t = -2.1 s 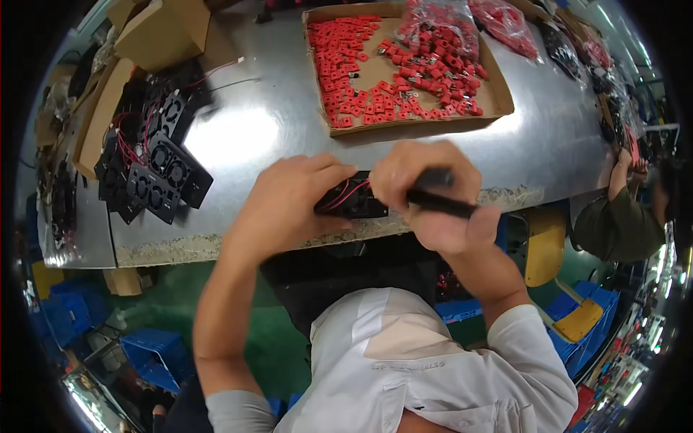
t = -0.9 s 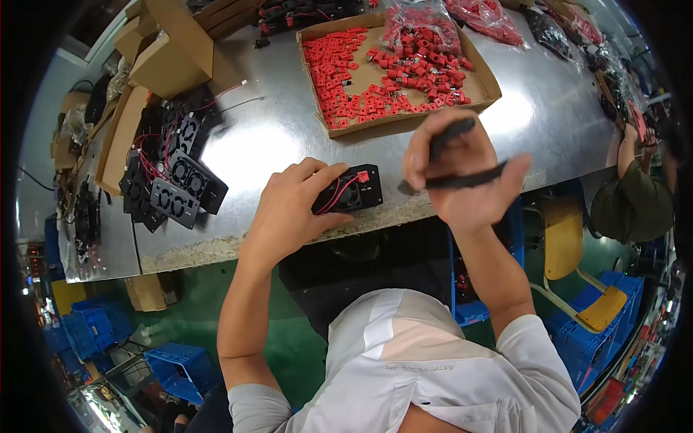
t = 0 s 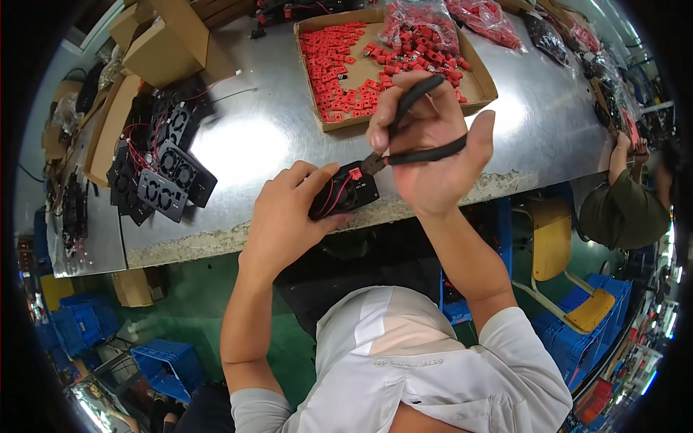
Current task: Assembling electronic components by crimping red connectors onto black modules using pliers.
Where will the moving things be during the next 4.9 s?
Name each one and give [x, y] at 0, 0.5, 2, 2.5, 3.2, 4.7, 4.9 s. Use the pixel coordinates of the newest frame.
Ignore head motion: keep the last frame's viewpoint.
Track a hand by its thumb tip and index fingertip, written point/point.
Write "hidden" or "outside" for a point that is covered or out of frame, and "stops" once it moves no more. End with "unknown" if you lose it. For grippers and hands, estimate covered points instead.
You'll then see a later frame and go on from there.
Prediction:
black-handled pliers: [403, 141] [376, 140] [373, 142] [386, 138] [376, 139] [397, 139] [392, 137]
left hand: [342, 220]/[335, 167] [345, 219]/[333, 171] [343, 201]/[338, 180] [342, 217]/[352, 175] [340, 218]/[348, 177] [333, 214]/[340, 161] [336, 213]/[340, 162]
right hand: [508, 115]/[399, 77] [463, 97]/[359, 83] [446, 95]/[359, 95] [493, 108]/[378, 80] [460, 111]/[364, 94] [495, 94]/[383, 106] [478, 85]/[368, 105]

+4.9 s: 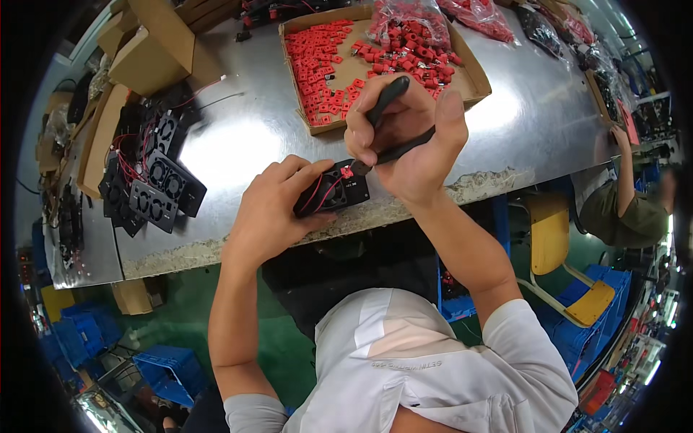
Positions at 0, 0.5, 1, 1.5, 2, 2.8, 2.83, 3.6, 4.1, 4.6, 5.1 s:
black-handled pliers: [381, 141] [367, 138] [360, 139] [387, 152] [383, 150] [367, 143] [366, 141] [387, 136] [381, 137] [372, 142] [374, 138]
right hand: [472, 82]/[355, 107] [457, 73]/[337, 109] [445, 78]/[334, 114] [506, 144]/[373, 95] [489, 142]/[368, 98] [450, 87]/[350, 98] [445, 80]/[348, 96] [490, 101]/[358, 88] [478, 98]/[350, 96] [468, 106]/[338, 104] [466, 98]/[339, 103]

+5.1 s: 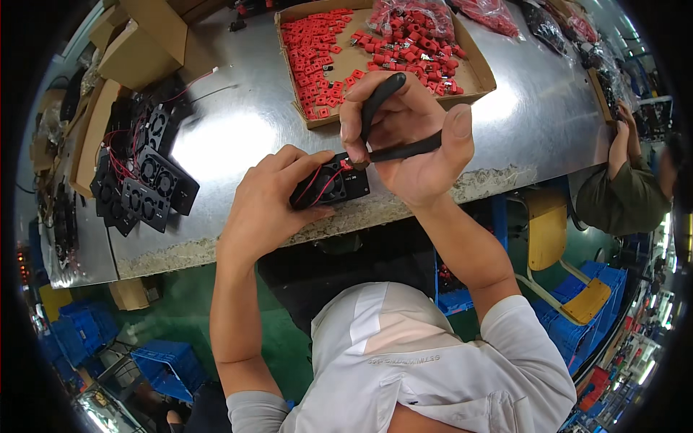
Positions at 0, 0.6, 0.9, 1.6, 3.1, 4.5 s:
black-handled pliers: [377, 137] [388, 135] [382, 136] [384, 144] [442, 156] [386, 141]
black dual-fan module with red wires: [326, 184] [329, 184] [327, 182] [326, 177] [338, 201] [335, 199]
left hand: [326, 213]/[329, 158] [331, 214]/[330, 161] [331, 213]/[329, 160] [329, 210]/[332, 157] [338, 214]/[333, 158] [341, 209]/[337, 157]
right hand: [480, 99]/[339, 98] [493, 99]/[356, 90] [486, 99]/[350, 96] [479, 126]/[349, 136] [555, 149]/[437, 93] [485, 105]/[368, 91]

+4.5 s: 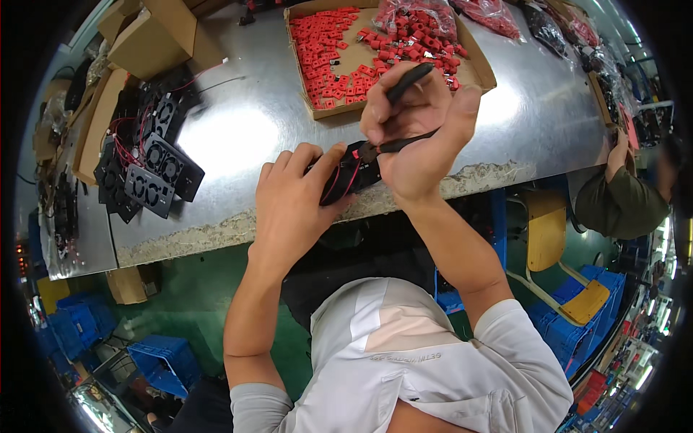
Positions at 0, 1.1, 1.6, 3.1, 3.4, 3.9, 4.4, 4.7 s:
black-handled pliers: [390, 128] [387, 121] [415, 155] [430, 129] stops
black dual-fan module with red wires: [341, 176] [340, 173] [341, 166] [564, 112] [586, 107] stops
red terminal connector: hidden hidden hidden hidden hidden hidden [417, 181] [375, 171]
left hand: [344, 199]/[341, 147] [346, 200]/[338, 148] [349, 197]/[338, 145] [146, 187]/[116, 187] [154, 178]/[118, 182] [165, 183]/[132, 175] [157, 198]/[162, 155] [144, 194]/[144, 152]
right hand: [483, 93]/[373, 82] [495, 102]/[371, 73] [512, 186]/[413, 128] [577, 120]/[584, 123] [461, 96]/[462, 70] [366, 30]/[365, 23] [427, 179]/[423, 167] [386, 174]/[380, 161]

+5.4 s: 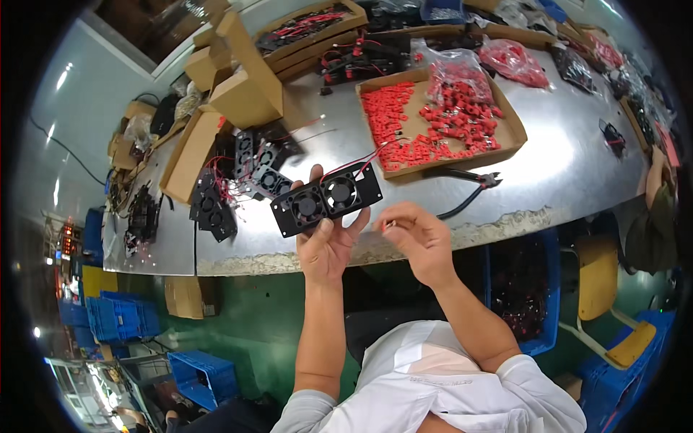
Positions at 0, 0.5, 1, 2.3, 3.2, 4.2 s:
black dual-fan module with red wires: [326, 199] [385, 238] [421, 213] [393, 236] [391, 236] [386, 228]
red terminal connector: [388, 225] [415, 199] hidden [414, 215] [404, 217] [396, 215]
left hand: [329, 222]/[294, 182] [374, 276]/[363, 218] [383, 245]/[385, 212] [401, 255]/[386, 197] [401, 255]/[383, 209] [391, 247]/[389, 208]
right hand: [386, 233]/[380, 218] [425, 189]/[413, 185] [388, 262]/[389, 244] [412, 231]/[410, 203] [405, 234]/[409, 221] [407, 219]/[403, 208]

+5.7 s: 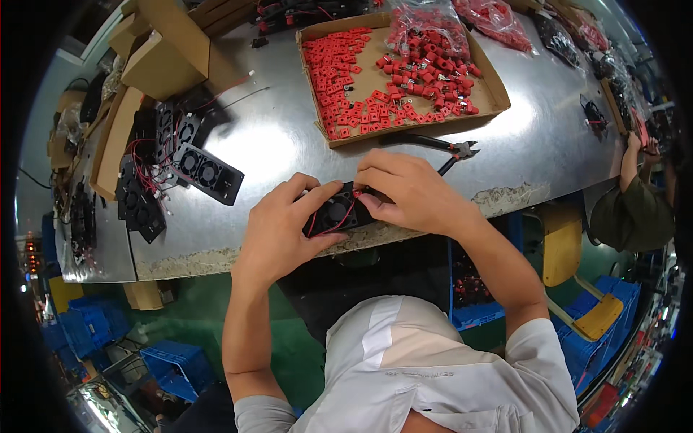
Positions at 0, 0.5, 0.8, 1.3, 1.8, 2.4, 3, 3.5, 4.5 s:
black-handled pliers: [445, 152] [445, 152] [445, 152] [445, 152] [445, 152] [437, 175] [413, 155] [382, 168] [395, 181]
small red square connector cap: hidden hidden hidden [320, 152] [357, 193] [358, 192] [362, 188] stops
right hand: [365, 199]/[363, 184] [357, 103]/[350, 93] [344, 106]/[350, 98] [325, 157]/[319, 145] [364, 199]/[360, 184] [423, 198]/[424, 140] [512, 99]/[398, 78] [481, 106]/[375, 130] [503, 148]/[397, 126]

